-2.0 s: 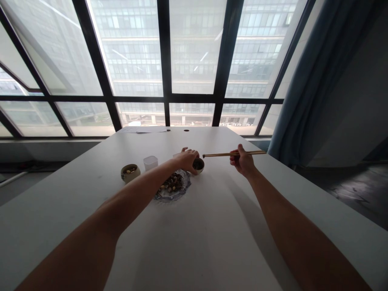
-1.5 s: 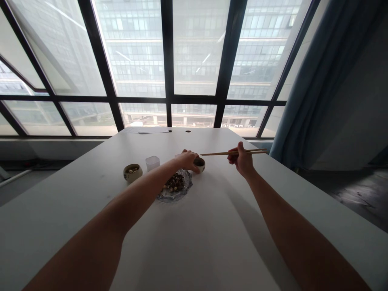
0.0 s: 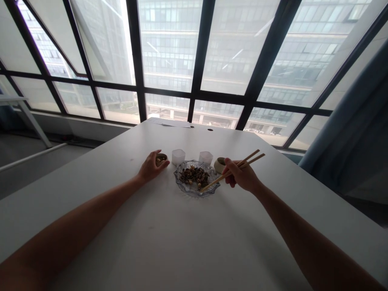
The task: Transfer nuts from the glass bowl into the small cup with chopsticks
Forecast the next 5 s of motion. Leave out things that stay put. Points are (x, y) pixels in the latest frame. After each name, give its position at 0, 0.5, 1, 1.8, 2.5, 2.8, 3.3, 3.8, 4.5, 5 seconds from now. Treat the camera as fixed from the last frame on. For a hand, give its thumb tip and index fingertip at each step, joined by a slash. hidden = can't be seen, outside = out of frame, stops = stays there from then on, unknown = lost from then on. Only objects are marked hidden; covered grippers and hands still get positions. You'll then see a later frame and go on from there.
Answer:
pair of wooden chopsticks: (232, 172) (224, 174) (231, 166) (242, 155) (254, 158) (239, 159) (236, 163) (230, 164) (236, 160) (259, 155)
left hand: (168, 161)/(161, 151) (168, 162)/(161, 151) (167, 168)/(161, 152) (171, 162)/(163, 149) (205, 161)/(208, 143) (206, 162)/(210, 142) (201, 158)/(200, 146) (163, 158)/(160, 151) (167, 170)/(162, 155) (165, 166)/(158, 154)
right hand: (225, 157)/(223, 174) (217, 164)/(215, 176) (233, 151)/(228, 165) (242, 141)/(231, 155) (259, 144)/(244, 155) (239, 150)/(232, 157) (232, 151)/(227, 165) (226, 152)/(223, 166) (238, 144)/(232, 158) (263, 139)/(252, 153)

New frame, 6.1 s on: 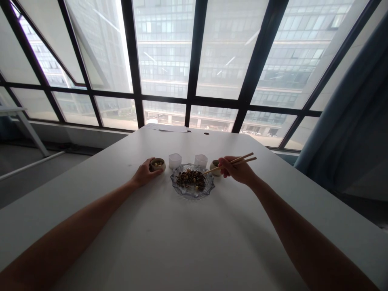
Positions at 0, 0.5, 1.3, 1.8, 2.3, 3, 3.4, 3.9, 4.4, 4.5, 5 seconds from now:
pair of wooden chopsticks: (229, 164) (250, 155) (217, 169) (208, 175) (212, 174) (221, 163) (193, 159) (212, 166) (209, 169) (210, 168) (225, 164)
left hand: (163, 170)/(156, 159) (163, 170)/(157, 159) (163, 170)/(157, 159) (163, 170)/(157, 158) (163, 170)/(157, 159) (163, 172)/(159, 157) (165, 173)/(160, 158) (164, 170)/(158, 159) (163, 169)/(157, 158) (164, 169)/(157, 156) (180, 164)/(177, 150)
right hand: (219, 158)/(220, 168) (243, 144)/(237, 156) (208, 162)/(211, 173) (201, 166)/(202, 177) (202, 168)/(205, 179) (221, 150)/(214, 161) (189, 149)/(186, 159) (203, 160)/(203, 170) (199, 163)/(202, 173) (200, 163)/(202, 173) (227, 151)/(220, 163)

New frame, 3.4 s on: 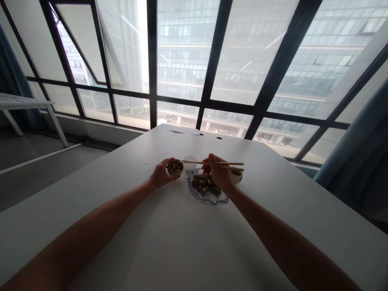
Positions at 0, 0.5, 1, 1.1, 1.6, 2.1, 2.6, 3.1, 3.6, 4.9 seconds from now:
pair of wooden chopsticks: (213, 164) (231, 173) (228, 176) (229, 175) (243, 172) (254, 168) (266, 168) (260, 167) (241, 175) (239, 178)
left hand: (179, 175)/(175, 159) (179, 171)/(172, 159) (178, 170)/(171, 158) (179, 170)/(171, 157) (194, 167)/(191, 152) (194, 166)/(190, 152) (216, 170)/(220, 152) (216, 170)/(218, 151) (196, 159)/(193, 153) (178, 165)/(172, 156)
right hand: (210, 153)/(204, 163) (222, 166)/(220, 176) (219, 169)/(219, 179) (220, 168)/(219, 178) (247, 159)/(237, 170) (262, 155)/(248, 166) (275, 156)/(258, 166) (260, 156)/(247, 166) (237, 164)/(232, 174) (226, 175)/(238, 186)

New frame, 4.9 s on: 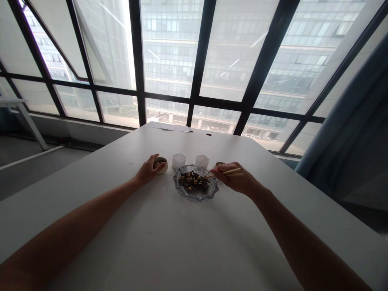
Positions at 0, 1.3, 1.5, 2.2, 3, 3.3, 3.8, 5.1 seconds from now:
pair of wooden chopsticks: (224, 173) (225, 173) (233, 165) (237, 160) (211, 171) (227, 166) (207, 161) (214, 171)
left hand: (165, 163)/(160, 155) (167, 170)/(159, 156) (167, 171)/(160, 156) (175, 164)/(167, 151) (181, 165)/(185, 149) (181, 165)/(182, 150) (181, 166)/(184, 151) (167, 169)/(159, 155)
right hand: (211, 171)/(224, 181) (212, 168)/(220, 179) (227, 153)/(225, 167) (242, 146)/(231, 160) (204, 167)/(201, 169) (225, 156)/(218, 166) (200, 155)/(200, 163) (204, 165)/(208, 174)

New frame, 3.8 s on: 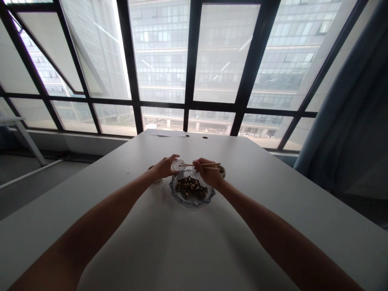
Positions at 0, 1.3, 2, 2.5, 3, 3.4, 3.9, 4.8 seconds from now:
pair of wooden chopsticks: (202, 166) (209, 176) (251, 167) (245, 171) (219, 179) (221, 178) (234, 169) (233, 172)
translucent plastic cup: (198, 166) (198, 166) (198, 166) (198, 166) (198, 166) (198, 166) (198, 166) (205, 163)
left hand: (178, 172)/(180, 157) (164, 176)/(156, 163) (164, 178)/(159, 164) (164, 178)/(158, 164) (164, 178)/(159, 164) (164, 178)/(159, 164) (173, 169)/(165, 157) (203, 170)/(208, 154)
right hand: (195, 161)/(195, 168) (199, 170)/(204, 179) (243, 158)/(240, 164) (237, 161)/(233, 170) (208, 175)/(215, 185) (211, 173)/(214, 184) (232, 160)/(227, 169) (227, 167)/(225, 172)

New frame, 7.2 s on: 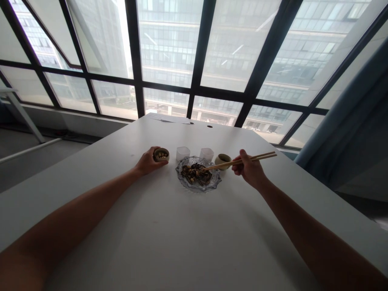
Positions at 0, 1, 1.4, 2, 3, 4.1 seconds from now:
pair of wooden chopsticks: (238, 162) (241, 164) (245, 161) (263, 154) (230, 170) (259, 157)
left hand: (168, 162)/(161, 149) (167, 161)/(160, 149) (167, 161)/(160, 149) (167, 161)/(160, 149) (167, 161)/(160, 149) (208, 157)/(206, 142)
right hand: (241, 147)/(234, 161) (232, 155)/(231, 166) (240, 148)/(236, 162) (256, 143)/(250, 154) (221, 161)/(220, 172) (265, 143)/(251, 154)

